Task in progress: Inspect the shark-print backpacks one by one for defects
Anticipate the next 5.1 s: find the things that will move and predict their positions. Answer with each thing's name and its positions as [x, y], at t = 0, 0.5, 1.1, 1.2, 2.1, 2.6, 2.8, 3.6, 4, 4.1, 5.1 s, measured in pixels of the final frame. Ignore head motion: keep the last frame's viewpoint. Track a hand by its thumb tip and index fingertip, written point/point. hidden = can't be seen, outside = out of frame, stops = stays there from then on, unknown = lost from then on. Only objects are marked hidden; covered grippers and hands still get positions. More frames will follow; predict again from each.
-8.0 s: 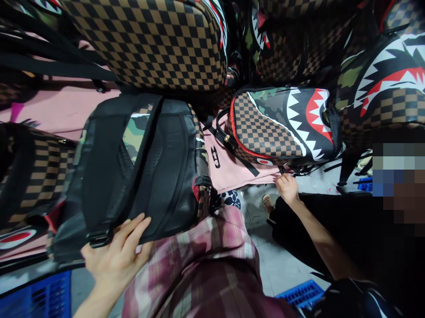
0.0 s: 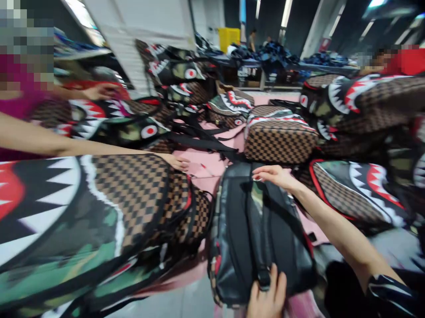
shark-print backpack with black padded back: [259, 234] [266, 237] [276, 236] [274, 238] [287, 270] [288, 271] [284, 263] [286, 265] [285, 262] [288, 263] [288, 265]
small thread snips: [256, 177] hidden hidden hidden [348, 256] [352, 269] [302, 245] [296, 253] [295, 254] [300, 255] [300, 272]
left hand: [279, 302]/[289, 286] [277, 304]/[285, 281] [278, 303]/[284, 278] [278, 302]/[285, 277] outside [271, 295]/[269, 285] [282, 264]/[274, 249] [295, 288]/[293, 288] [285, 283]/[287, 276] [286, 284]/[288, 281] [293, 280]/[292, 281]
right hand: [260, 176]/[254, 175] [308, 225]/[299, 218] [297, 217]/[295, 213] [300, 219]/[298, 216] [354, 265]/[343, 255] [344, 274]/[331, 260] [298, 254]/[297, 252] [288, 262]/[298, 259] [291, 262]/[291, 254] [300, 266]/[299, 244] [303, 275]/[298, 268]

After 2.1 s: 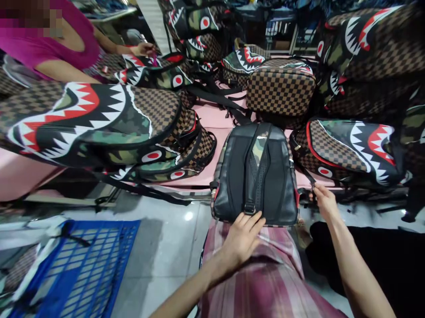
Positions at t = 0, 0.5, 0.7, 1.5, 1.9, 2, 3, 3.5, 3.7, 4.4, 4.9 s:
shark-print backpack with black padded back: [255, 175] [255, 174] [256, 174] [257, 175] [258, 175] [259, 175] [258, 174] [257, 176] [255, 177] [257, 191] [256, 184]
small thread snips: [312, 183] [303, 178] [271, 163] [267, 171] [267, 173] [271, 173] [266, 180] [291, 169] [272, 170] [278, 189] [278, 192]
left hand: [263, 244]/[266, 225] [239, 182]/[240, 180] [255, 175]/[251, 167] [259, 186]/[258, 187] [253, 185]/[256, 183] [254, 185]/[257, 186] [259, 183]/[259, 185] [234, 172]/[234, 167] [259, 187]/[261, 180] [216, 214]/[219, 204] [247, 103]/[247, 111]
right hand: [312, 186]/[309, 184] [294, 177]/[292, 176] [266, 166]/[268, 170] [259, 174]/[268, 176] [262, 176]/[265, 175] [267, 178]/[272, 168] [267, 182]/[265, 179] [285, 172]/[284, 169] [267, 171]/[269, 170] [271, 188]/[273, 190] [271, 192]/[277, 198]

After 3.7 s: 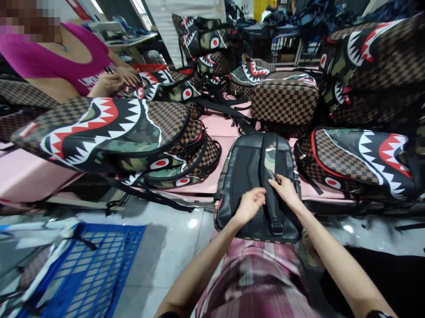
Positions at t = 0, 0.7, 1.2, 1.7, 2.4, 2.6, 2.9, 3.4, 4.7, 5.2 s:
shark-print backpack with black padded back: [259, 185] [261, 201] [259, 193] [261, 192] [259, 194] [258, 193] [258, 193] [259, 194] [259, 191] [261, 180]
small thread snips: [276, 179] [282, 200] [282, 202] [281, 194] [247, 188] [245, 214] [255, 201] [329, 217] hidden hidden
left hand: [262, 196]/[265, 189] [218, 222]/[221, 212] [252, 113]/[252, 120] [240, 179]/[245, 169] [250, 201]/[246, 198] [249, 203]/[242, 204] [250, 201]/[247, 200] [223, 218]/[223, 212] [219, 213]/[211, 221] [215, 180]/[207, 193]
right hand: [271, 180]/[273, 179] [275, 198]/[277, 200] [275, 202]/[281, 208] [274, 194]/[278, 200] [247, 191]/[244, 189] [244, 212]/[243, 217] [252, 198]/[251, 201] [317, 213]/[315, 214] [308, 207]/[303, 212] unknown

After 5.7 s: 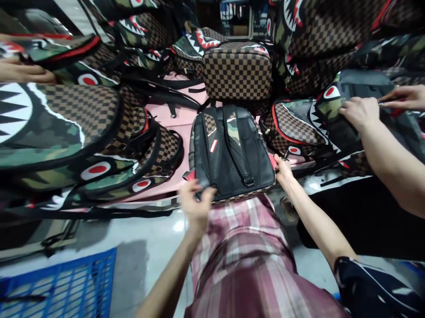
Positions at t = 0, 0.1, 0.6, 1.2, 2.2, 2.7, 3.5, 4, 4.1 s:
left hand: [218, 184]/[212, 183] [246, 193]/[244, 181] [259, 178]/[260, 180] stops
right hand: [273, 152]/[279, 163] [274, 152]/[279, 163] [272, 184]/[268, 181] [273, 188]/[273, 189] [283, 182]/[280, 185] [275, 183]/[274, 182] [279, 186]/[278, 184] stops

